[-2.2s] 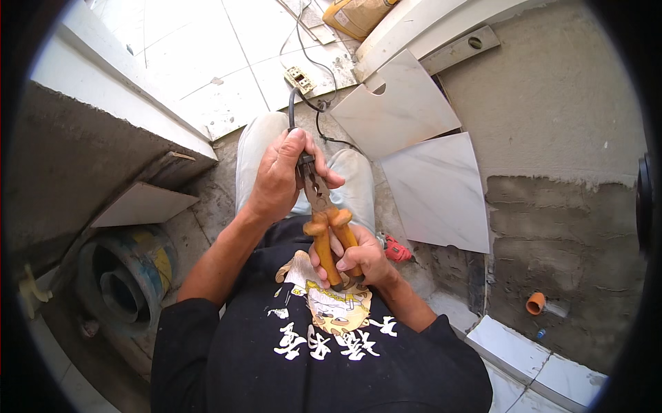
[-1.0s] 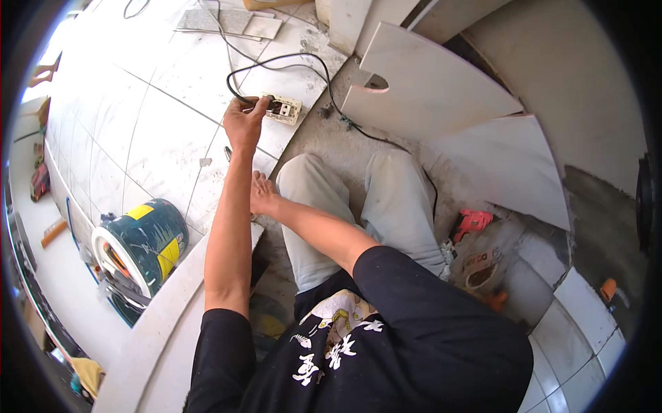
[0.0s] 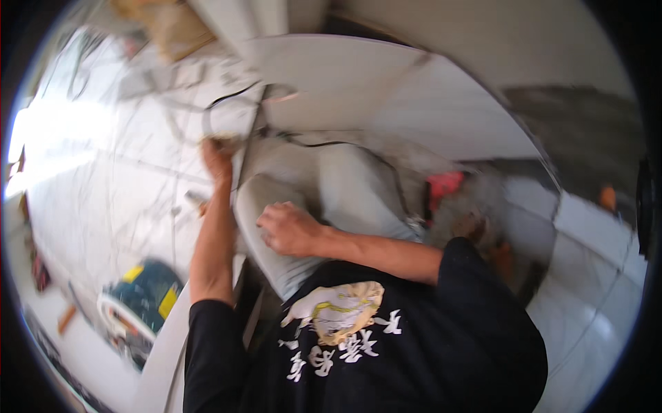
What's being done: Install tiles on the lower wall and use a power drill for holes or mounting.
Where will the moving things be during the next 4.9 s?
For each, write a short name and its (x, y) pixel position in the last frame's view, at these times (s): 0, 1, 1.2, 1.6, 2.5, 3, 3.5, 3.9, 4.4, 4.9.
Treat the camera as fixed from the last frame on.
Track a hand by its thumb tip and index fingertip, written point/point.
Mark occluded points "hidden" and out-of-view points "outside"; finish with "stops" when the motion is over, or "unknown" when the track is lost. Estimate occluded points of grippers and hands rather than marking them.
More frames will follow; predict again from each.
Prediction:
black drill plug with thick cord: (215, 142) (206, 144) (206, 144) (206, 144) (214, 147) (218, 145) (218, 139) (215, 139) (195, 156) (199, 149)
cream power socket block: (225, 145) (225, 145) (225, 145) (225, 145) (220, 146) (223, 143) (225, 145) (225, 143) (212, 149) (216, 146)
left hand: (209, 151)/(205, 147) (241, 177)/(238, 172) (244, 175)/(243, 169) (236, 165)/(224, 158) (219, 151)/(212, 137) (220, 153)/(216, 143) (224, 149)/(219, 141) (221, 145)/(218, 136) (206, 159)/(202, 145) (206, 155)/(204, 140)
right hand: (266, 233)/(264, 225) (410, 200)/(423, 198) (409, 201)/(420, 198) (414, 204)/(425, 197) (416, 203)/(427, 199) (419, 204)/(426, 199) (422, 194)/(427, 188) (421, 205)/(427, 195) stops

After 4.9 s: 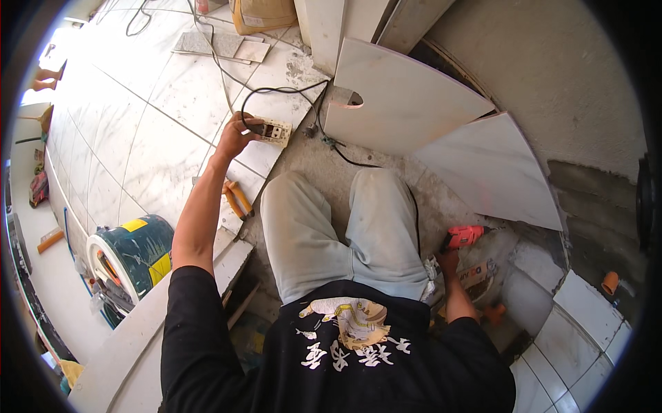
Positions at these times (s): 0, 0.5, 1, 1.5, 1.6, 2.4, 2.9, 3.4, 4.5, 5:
black drill plug with thick cord: (254, 128) (259, 130) (245, 124) (264, 122) (259, 129) (226, 124) (300, 214) (294, 210) (289, 200) (310, 183)
cream power socket block: (272, 131) (272, 131) (264, 131) (279, 127) (270, 132) (255, 119) stops
black plug with thin cord: (309, 132) (309, 132) (309, 132) (309, 132) (309, 132) (302, 128) (297, 126) (265, 124) (260, 117) (260, 103)
left hand: (259, 136)/(262, 121) (262, 132)/(261, 126) (251, 126)/(247, 120) (267, 127)/(262, 119) (264, 131)/(258, 123) (226, 119)/(228, 116) (312, 206)/(309, 200) (303, 202)/(301, 196) (296, 192)/(297, 184) (310, 188)/(308, 180)
right hand: (434, 252)/(444, 249) (435, 250)/(446, 247) (430, 251)/(439, 251) (444, 207)/(449, 199) (371, 178)/(376, 166) (295, 137)/(299, 124) (308, 126)/(308, 117) (276, 124)/(278, 116) (266, 113)/(270, 107) (320, 173)/(323, 168)

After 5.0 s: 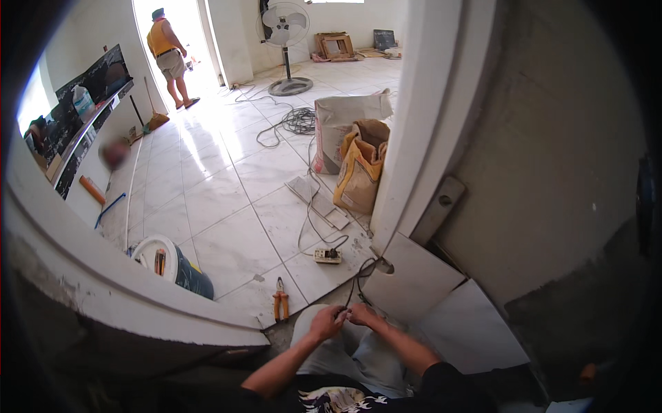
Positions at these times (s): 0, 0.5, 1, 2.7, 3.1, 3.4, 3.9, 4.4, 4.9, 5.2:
black drill plug with thick cord: (340, 315) (384, 331) (380, 335) (363, 327) (363, 327) hidden hidden hidden hidden hidden
left hand: (344, 312)/(343, 308) (354, 318)/(353, 316) (325, 254)/(320, 243) (316, 375)/(310, 368) (295, 346)/(297, 342) (243, 269)/(243, 279) (187, 171)/(191, 179) (157, 173)/(159, 178) (179, 75)/(181, 78) (194, 85)/(194, 88)
right hand: (347, 314)/(350, 313) (380, 329)/(379, 326) (377, 333)/(375, 332) outside (478, 398)/(473, 403) (492, 302)/(487, 304) (399, 180)/(399, 186) (261, 79)/(262, 83) (256, 83)/(256, 85) (247, 87)/(246, 89)

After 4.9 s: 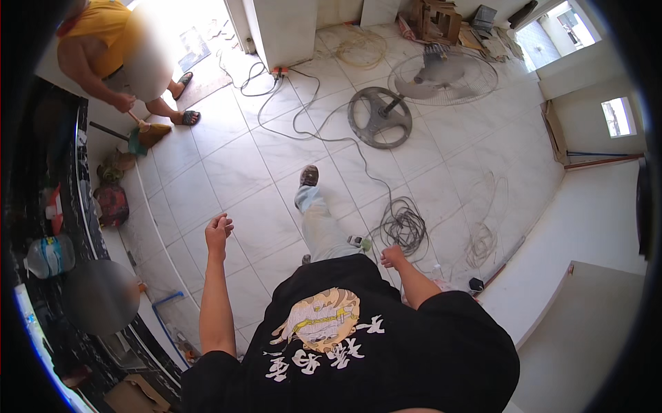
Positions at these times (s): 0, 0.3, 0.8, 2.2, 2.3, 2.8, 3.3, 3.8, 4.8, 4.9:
orange extension socket box: (279, 71) (279, 71) (279, 71) (275, 77) (278, 80) (303, 88) (291, 105) (311, 176) (422, 333) (417, 330)
left hand: (223, 220)/(227, 217) (232, 164)/(232, 166) (274, 91)/(269, 94) (271, 85)/(268, 87) (272, 89)/(269, 91) (262, 88)/(258, 87) (277, 114)/(291, 100) (319, 176)/(321, 184) (440, 344)/(431, 342) (430, 348)/(428, 340)
right hand: (381, 251)/(379, 253) (340, 184)/(339, 186) (294, 89)/(297, 93) (275, 76)/(280, 84) (281, 77)/(285, 85) (306, 86)/(308, 94) (293, 110)/(295, 115) (328, 219)/(337, 227) (305, 387)/(302, 386) (336, 397)/(332, 395)

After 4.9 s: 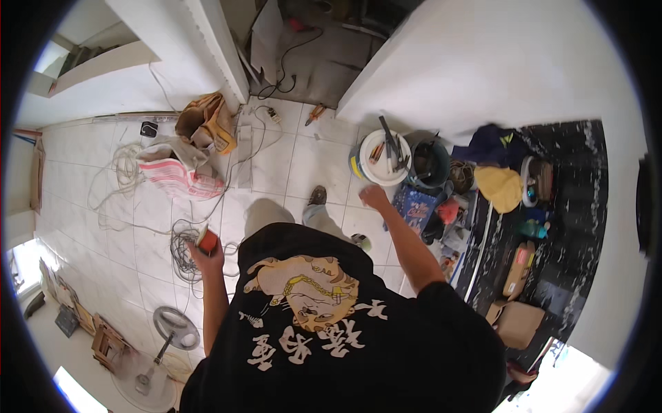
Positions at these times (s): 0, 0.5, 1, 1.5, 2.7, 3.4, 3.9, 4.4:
black drill plug with thick cord: (294, 77) (294, 77) (294, 77) (294, 77) (294, 77) (294, 77) (288, 87) (282, 98)
orange extension socket box: (207, 241) (216, 224) (247, 205) (262, 174) (255, 187) (258, 183) (264, 188) (258, 188)
left hand: (195, 240)/(196, 235) (195, 218)/(209, 210) (223, 185)/(228, 182) (266, 171)/(265, 170) (284, 156)/(284, 154) (258, 192)/(262, 201) (257, 198)/(257, 203) (256, 192)/(255, 201)
right hand: (355, 193)/(356, 198) (340, 75)/(339, 76) (347, 41)/(348, 44) outside (272, 60)/(274, 60) (303, 61)/(307, 60) (287, 92)/(290, 92) (287, 98)/(286, 96)

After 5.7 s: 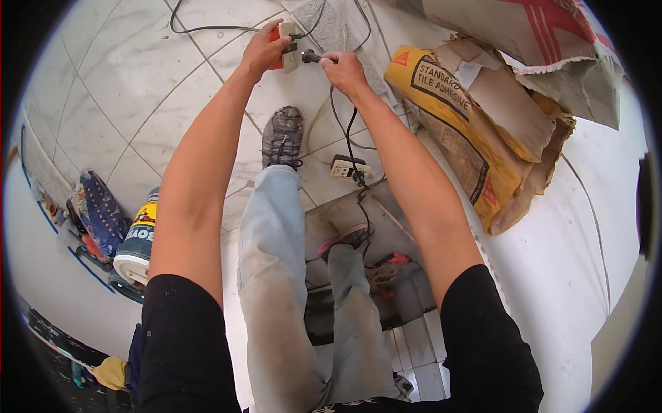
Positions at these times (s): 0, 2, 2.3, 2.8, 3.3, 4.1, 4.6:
black drill plug with thick cord: (312, 57) hidden (349, 111) (349, 111) hidden hidden hidden
left hand: (292, 37)/(276, 21) (313, 327)/(323, 312) (357, 372)/(357, 363) (328, 391)/(326, 386) (438, 260)/(456, 260) (428, 265)/(439, 260) (419, 264)/(432, 260)
right hand: (322, 60)/(322, 60) (392, 363)/(392, 356) (369, 378)/(372, 375) (335, 383)/(332, 380) (377, 293)/(375, 290) (435, 286)/(443, 291) (438, 274)/(437, 273)

